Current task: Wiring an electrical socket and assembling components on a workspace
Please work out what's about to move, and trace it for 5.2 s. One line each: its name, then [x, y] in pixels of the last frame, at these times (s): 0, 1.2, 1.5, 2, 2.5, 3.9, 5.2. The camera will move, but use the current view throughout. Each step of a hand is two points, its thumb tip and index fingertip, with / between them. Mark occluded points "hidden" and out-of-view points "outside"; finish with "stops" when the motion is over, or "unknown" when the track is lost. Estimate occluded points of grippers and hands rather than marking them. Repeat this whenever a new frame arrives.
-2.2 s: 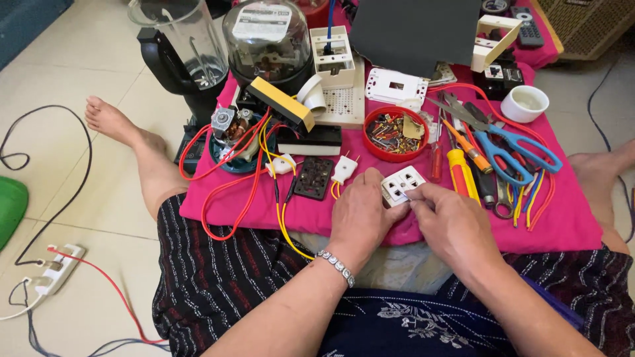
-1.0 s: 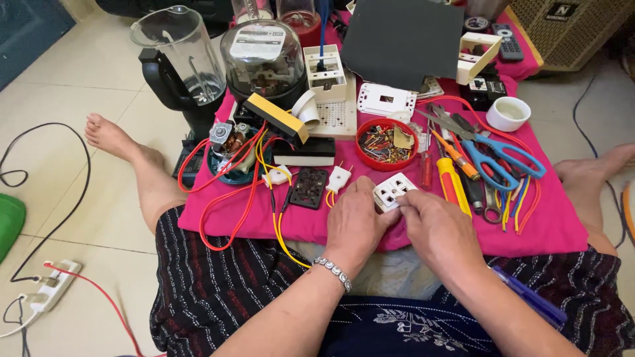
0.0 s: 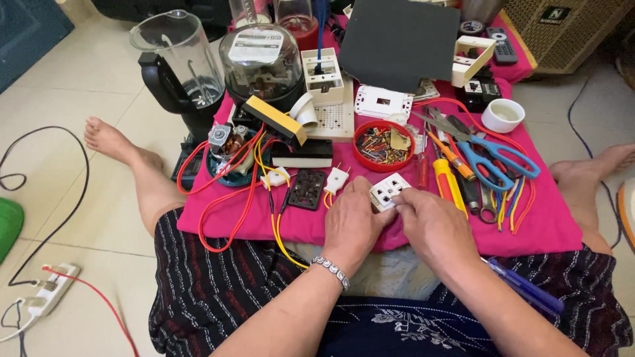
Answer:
left hand: [392, 212]/[369, 199] [391, 212]/[368, 199] [390, 213]/[367, 199] [393, 209]/[368, 198] [390, 211]/[366, 199] [391, 214]/[367, 198] [388, 214]/[374, 183]

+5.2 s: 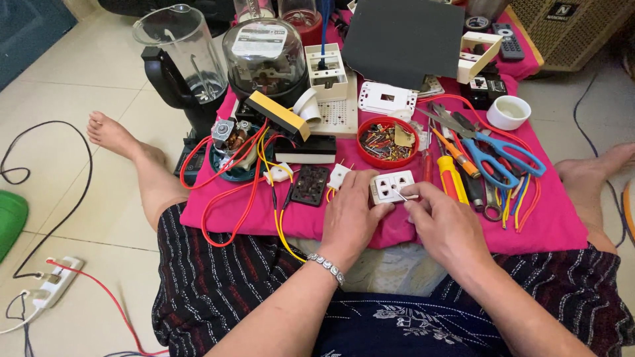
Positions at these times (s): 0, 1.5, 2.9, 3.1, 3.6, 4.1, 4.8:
blue-handled screwdriver: hidden [522, 268] [516, 264] [514, 262] [509, 257] [517, 250] [512, 251]
left hand: [390, 210]/[376, 179] [406, 217]/[378, 182] stops
right hand: [410, 209]/[401, 198] [409, 197]/[403, 190] [404, 198]/[396, 191] stops

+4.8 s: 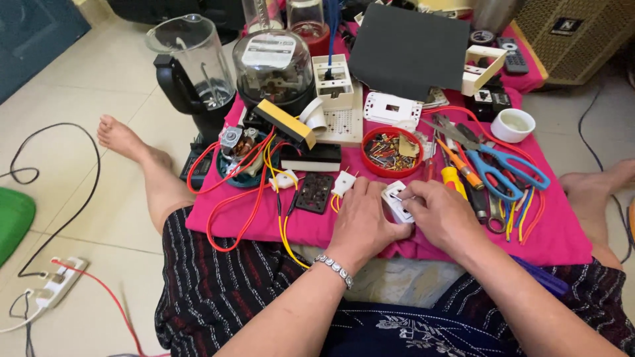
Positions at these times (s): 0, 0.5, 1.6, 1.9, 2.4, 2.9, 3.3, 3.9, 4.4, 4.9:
white double electrical socket: [398, 202] [396, 201] [395, 201] [395, 201] [402, 204] [405, 212] [407, 207] [410, 212] [397, 206] [396, 207]
blue-handled screwdriver: [518, 263] [498, 263] [513, 266] [517, 260] [524, 232] [535, 258] [544, 278] hidden hidden hidden
left hand: [411, 228]/[383, 191] [410, 226]/[383, 189] [409, 226]/[381, 191] [411, 227]/[381, 191] [411, 231]/[386, 188] [404, 241]/[394, 188] [435, 234]/[390, 188] [401, 228]/[409, 194] [399, 226]/[393, 190] [397, 227]/[393, 192]
right hand: [408, 205]/[401, 203] [413, 206]/[401, 204] [406, 206]/[396, 204] [406, 204]/[396, 203] [412, 203]/[403, 204] [421, 210]/[414, 205] [421, 207]/[414, 202] [431, 204]/[424, 196] [421, 213]/[415, 208] [417, 215]/[412, 209]

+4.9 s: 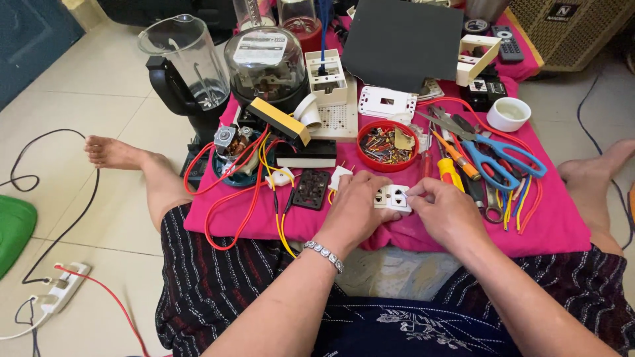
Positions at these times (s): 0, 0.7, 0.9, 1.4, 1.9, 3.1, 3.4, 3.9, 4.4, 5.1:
white double electrical socket: [392, 198] [393, 198] [392, 197] [392, 198] [392, 196] [391, 193] [391, 193] [391, 193] [391, 191] [328, 163]
blue-handled screwdriver: hidden [532, 243] [550, 268] [527, 243] [529, 261] [511, 250] [515, 249] [517, 244] [444, 198] [371, 153]
left hand: [393, 218]/[388, 184] [395, 218]/[390, 184] [395, 217]/[389, 182] [394, 218]/[389, 184] [395, 215]/[388, 183] [390, 213]/[387, 181] [391, 213]/[388, 183] [392, 212]/[387, 180] [395, 212]/[383, 179] [353, 158]/[324, 152]
right hand: [413, 205]/[408, 199] [417, 200]/[408, 199] [416, 201]/[410, 199] [413, 201]/[409, 201] [414, 198]/[408, 200] [408, 195]/[404, 199] [409, 196]/[405, 200] [410, 195]/[406, 198] [423, 194]/[417, 189] [381, 164]/[374, 155]

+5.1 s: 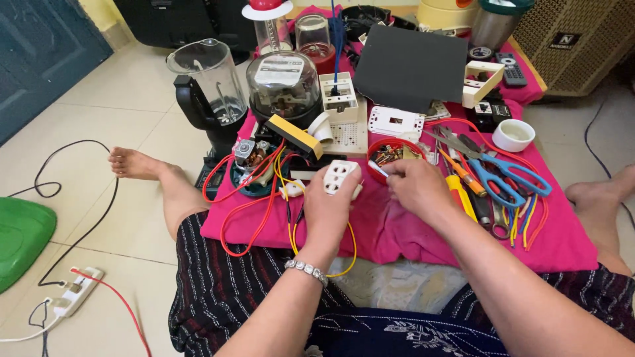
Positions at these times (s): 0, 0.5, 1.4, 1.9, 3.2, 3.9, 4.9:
white double electrical socket: [340, 178] [413, 199] [383, 170] [397, 183] [425, 210] stops
blue-handled screwdriver: [380, 171] [404, 217] [345, 153] [351, 168] [442, 145] stops
small grey wiping rag: hidden hidden [452, 141] [430, 178] [431, 167] [430, 165] [425, 167]
left hand: [364, 174]/[336, 169] [425, 192]/[415, 197] [396, 186]/[369, 164] [421, 187]/[390, 181] [421, 171]/[417, 160] [418, 165]/[419, 163] [365, 146]/[423, 149]
right hand: [390, 181]/[383, 173] [411, 150]/[410, 156] [463, 155]/[460, 160] [436, 185]/[437, 185] [434, 170]/[434, 168] [439, 165]/[436, 164] [421, 174]/[415, 168]

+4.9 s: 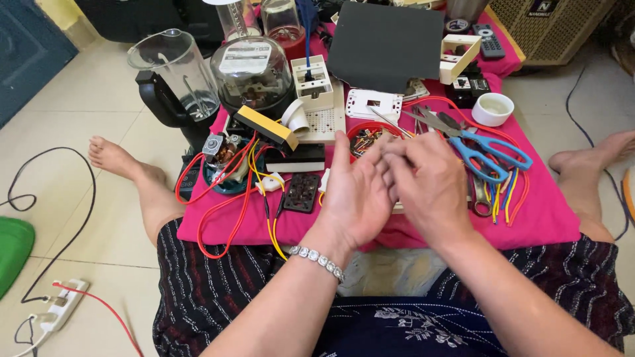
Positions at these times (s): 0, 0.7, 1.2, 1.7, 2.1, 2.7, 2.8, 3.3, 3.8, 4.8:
small grey wiping rag: [395, 151] [402, 136] [407, 126] [413, 113] hidden hidden hidden [362, 153] [379, 146] [391, 155]
left hand: [332, 133]/[394, 132] [359, 122]/[408, 125] [329, 126]/[387, 126] [366, 127]/[371, 113] [372, 131]/[380, 116] [371, 150]/[378, 149] [364, 152]/[367, 145] [351, 146]/[354, 138] [365, 141]/[364, 136] [381, 153]/[387, 159]
right hand: [391, 159]/[384, 153] [386, 145]/[373, 143] [415, 130]/[408, 119] [418, 124]/[413, 120] [391, 145]/[381, 133] [358, 157]/[370, 127] [356, 164]/[364, 132] [382, 178]/[360, 141] [398, 140]/[389, 146] [396, 150]/[391, 146]

